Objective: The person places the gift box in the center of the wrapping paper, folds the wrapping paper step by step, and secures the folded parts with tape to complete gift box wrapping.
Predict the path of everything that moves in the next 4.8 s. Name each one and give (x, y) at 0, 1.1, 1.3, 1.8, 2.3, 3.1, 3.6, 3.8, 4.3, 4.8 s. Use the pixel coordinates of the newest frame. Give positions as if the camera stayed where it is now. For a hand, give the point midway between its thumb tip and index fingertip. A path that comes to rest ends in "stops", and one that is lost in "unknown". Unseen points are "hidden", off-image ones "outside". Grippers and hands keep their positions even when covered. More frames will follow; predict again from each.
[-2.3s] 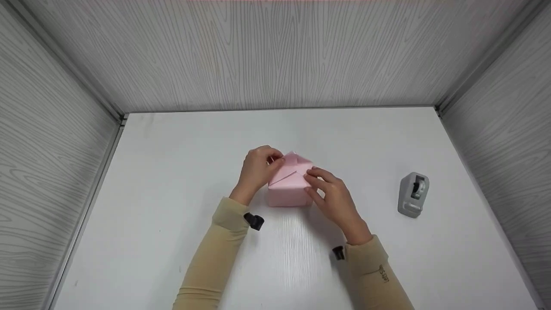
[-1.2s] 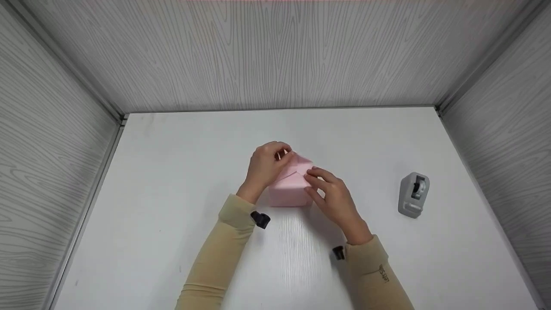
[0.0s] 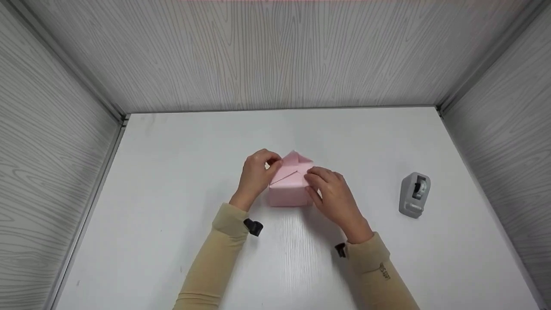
left hand: (278, 157) (285, 164) (288, 165) (287, 173) (286, 181) (286, 181) (282, 180) stops

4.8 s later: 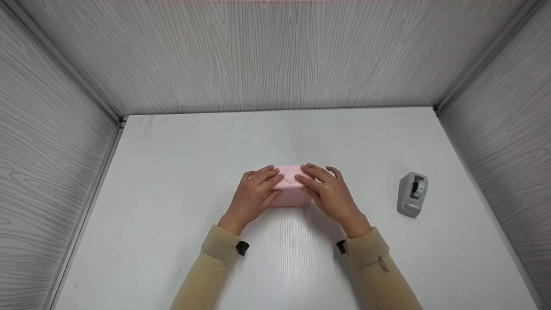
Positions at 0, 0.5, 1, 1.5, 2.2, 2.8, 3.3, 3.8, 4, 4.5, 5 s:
right hand: (297, 178) (298, 173) (309, 171) (377, 174) (417, 196) (414, 198) (416, 198) (419, 198) (418, 200) (417, 201) (413, 206)

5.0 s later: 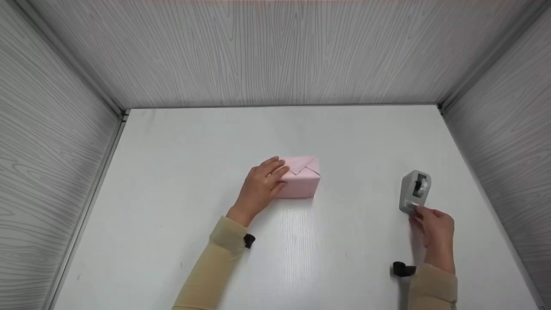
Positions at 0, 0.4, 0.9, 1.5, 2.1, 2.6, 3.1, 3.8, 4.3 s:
piece of clear tape: hidden (414, 207) (415, 209) (414, 209) (415, 211) (399, 208) (332, 201) (297, 174) (296, 176)
right hand: (416, 205) (412, 206) (411, 210) (415, 207) (418, 210) (393, 203) (330, 195) (294, 173) (293, 174)

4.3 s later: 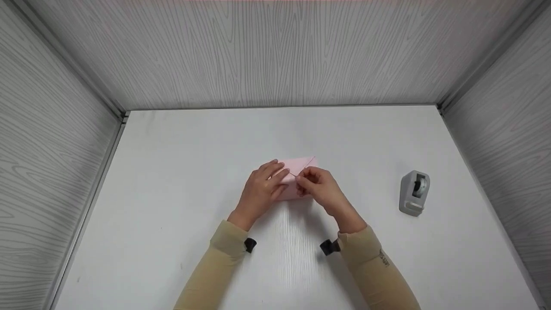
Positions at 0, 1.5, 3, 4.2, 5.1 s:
right hand: (293, 175) (292, 168) (292, 170) (293, 174) (313, 174)

